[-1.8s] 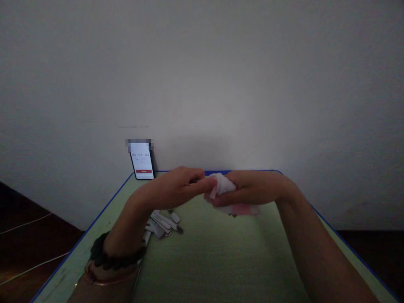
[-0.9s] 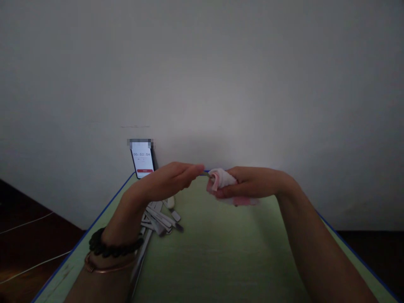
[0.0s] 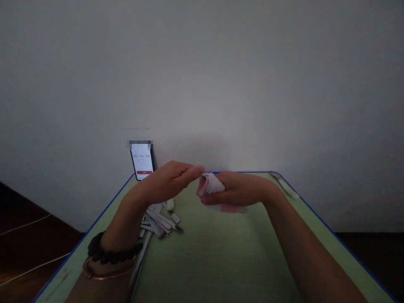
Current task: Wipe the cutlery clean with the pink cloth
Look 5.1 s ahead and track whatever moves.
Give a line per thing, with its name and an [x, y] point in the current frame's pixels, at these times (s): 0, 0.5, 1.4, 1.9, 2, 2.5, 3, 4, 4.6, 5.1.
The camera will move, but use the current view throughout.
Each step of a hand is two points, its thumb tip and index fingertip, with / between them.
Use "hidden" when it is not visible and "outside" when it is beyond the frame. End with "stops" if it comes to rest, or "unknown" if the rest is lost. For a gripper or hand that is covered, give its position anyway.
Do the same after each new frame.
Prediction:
pink and white striped cloth: [216, 189] [217, 186] [219, 185] [225, 177] [223, 176] [227, 159] [215, 156] [212, 157] [214, 149] [220, 150]
white-handled fork: [207, 180] [209, 180] [209, 182] [200, 167] [199, 165] [181, 155] [195, 157] [204, 161] [203, 154] [211, 166]
left hand: [205, 168]/[186, 185] [206, 169]/[188, 185] [202, 174]/[186, 190] [208, 170]/[209, 164] [208, 167]/[206, 165] [184, 143]/[183, 150] [199, 157]/[201, 164] [204, 165]/[205, 170] [203, 162]/[199, 178] [213, 171]/[204, 186]
right hand: [205, 202]/[214, 204] [209, 200]/[208, 196] [205, 192]/[219, 199] [214, 172]/[217, 185] [213, 172]/[216, 186] [228, 142]/[220, 160] [221, 151]/[218, 154] [215, 157]/[214, 155] [221, 163]/[218, 151] [219, 152]/[218, 156]

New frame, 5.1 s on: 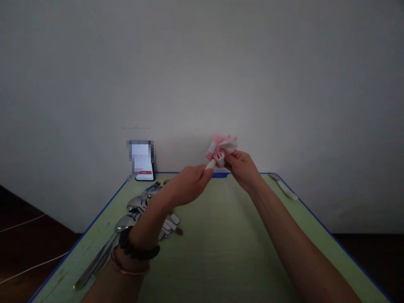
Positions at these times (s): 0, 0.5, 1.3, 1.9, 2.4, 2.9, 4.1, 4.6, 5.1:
pink and white striped cloth: [221, 149] [218, 148] [219, 166] [211, 196] [219, 182] [240, 138] [212, 151] [219, 157] [216, 180]
white-handled fork: [211, 164] [213, 164] [199, 173] [197, 188] [204, 181] [209, 146] [204, 164] [202, 169] [198, 187]
left hand: [214, 170]/[205, 184] [217, 169]/[215, 181] [196, 178]/[181, 191] [200, 192]/[191, 202] [207, 182]/[192, 195] [204, 154]/[199, 171] [213, 163]/[204, 182] [205, 174]/[186, 193] [197, 191]/[178, 204]
right hand: [220, 151]/[218, 155] [216, 148]/[214, 153] [220, 171]/[217, 177] [211, 200]/[208, 203] [216, 181]/[222, 190] [243, 129]/[229, 135] [212, 145]/[195, 158] [213, 158]/[210, 164] [216, 189]/[214, 188]

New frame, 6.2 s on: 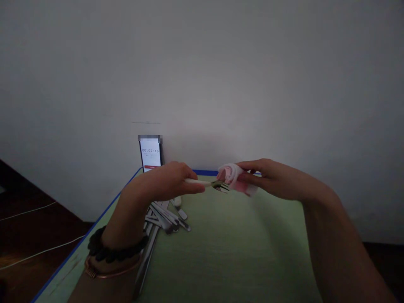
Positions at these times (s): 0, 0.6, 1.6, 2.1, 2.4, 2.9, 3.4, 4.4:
pink and white striped cloth: [235, 178] [222, 188] [240, 163] [268, 128] [250, 132] [238, 142] [228, 146] [241, 139]
white-handled fork: [207, 183] [209, 182] [223, 163] [234, 136] [234, 136] [230, 157] [222, 158] [230, 154]
left hand: [206, 188]/[190, 196] [214, 186]/[199, 195] [226, 166]/[207, 179] [225, 141]/[216, 162] [225, 143]/[224, 162] [233, 157]/[223, 181] [225, 155]/[217, 177] [228, 165]/[222, 180]
right hand: [237, 177]/[227, 179] [225, 187]/[218, 192] [237, 161]/[235, 169] [271, 122]/[257, 133] [256, 126]/[238, 129] [236, 140]/[229, 144] [229, 142]/[223, 151] [238, 142]/[237, 138]

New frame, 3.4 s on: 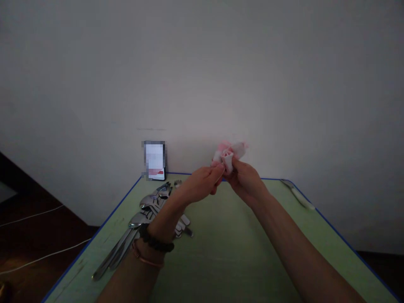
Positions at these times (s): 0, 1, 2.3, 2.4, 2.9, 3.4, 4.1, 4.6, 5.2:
pink and white striped cloth: [229, 156] [240, 150] [227, 162] [222, 167] [221, 186] [231, 190] [231, 226] [249, 235] [246, 232]
white-handled fork: [222, 167] [230, 164] [225, 159] [220, 162] [213, 175] [213, 176] [240, 194] [287, 204] [295, 197]
left hand: [226, 164]/[218, 185] [228, 175]/[222, 189] [211, 166]/[204, 178] [208, 156]/[202, 172] [215, 162]/[201, 181] [206, 160]/[193, 177] [235, 175]/[230, 190] [265, 232]/[257, 228] [268, 232]/[259, 230]
right hand: [230, 152]/[224, 160] [238, 151]/[237, 148] [223, 158]/[224, 170] [220, 165]/[222, 176] [214, 179]/[223, 194] [230, 191]/[228, 199] [252, 202]/[234, 198] [297, 217]/[288, 202] [298, 201]/[292, 197]

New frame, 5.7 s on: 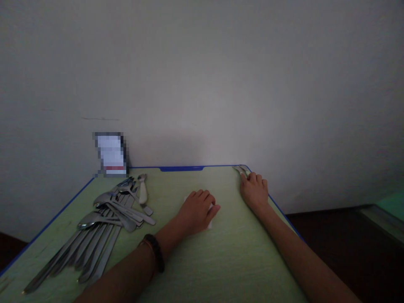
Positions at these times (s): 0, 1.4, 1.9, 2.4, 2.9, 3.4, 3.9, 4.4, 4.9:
pink and white striped cloth: [200, 210] [190, 185] [192, 171] [192, 168] [190, 171] [182, 175] [187, 173] [185, 178] [183, 176]
small white-handled fork: [143, 189] [160, 180] [174, 184] [180, 184] [178, 179] [171, 182] [176, 182] [174, 185] [177, 189]
left hand: [219, 205]/[214, 206] [159, 188]/[154, 190] [171, 192]/[174, 193] [172, 192]/[176, 190] [169, 190]/[174, 183] [173, 195]/[174, 185] [174, 194]/[177, 193] [176, 196]/[177, 195] [177, 201]/[178, 197]
right hand: [244, 180]/[242, 174] [192, 187]/[191, 181] [201, 165]/[191, 166] [197, 168]/[191, 168] [196, 171]/[190, 173] [187, 178]/[186, 176] [191, 176]/[190, 174] [195, 175]/[191, 172] [189, 179]/[186, 176]

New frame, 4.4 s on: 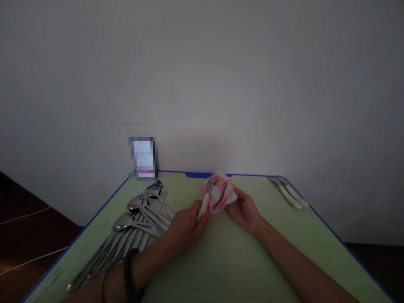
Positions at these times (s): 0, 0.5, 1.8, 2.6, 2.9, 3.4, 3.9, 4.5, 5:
small white-handled fork: [206, 199] [210, 203] [213, 207] [211, 207] [211, 210] [213, 207] [213, 209] [218, 211] [217, 213]
left hand: [207, 211]/[207, 209] [209, 217]/[208, 211] [210, 218]/[207, 220] [210, 217]/[206, 224] [211, 219]/[210, 217] [212, 222]/[206, 226] [213, 224]/[209, 221] [216, 234]/[208, 234] [216, 238]/[209, 233]
right hand: [229, 188]/[224, 184] [223, 192]/[218, 188] [222, 189]/[219, 198] [221, 188]/[218, 197] [219, 193]/[217, 198] [227, 187]/[225, 186] [221, 189]/[219, 190] [221, 189]/[221, 187] [219, 191]/[218, 190]

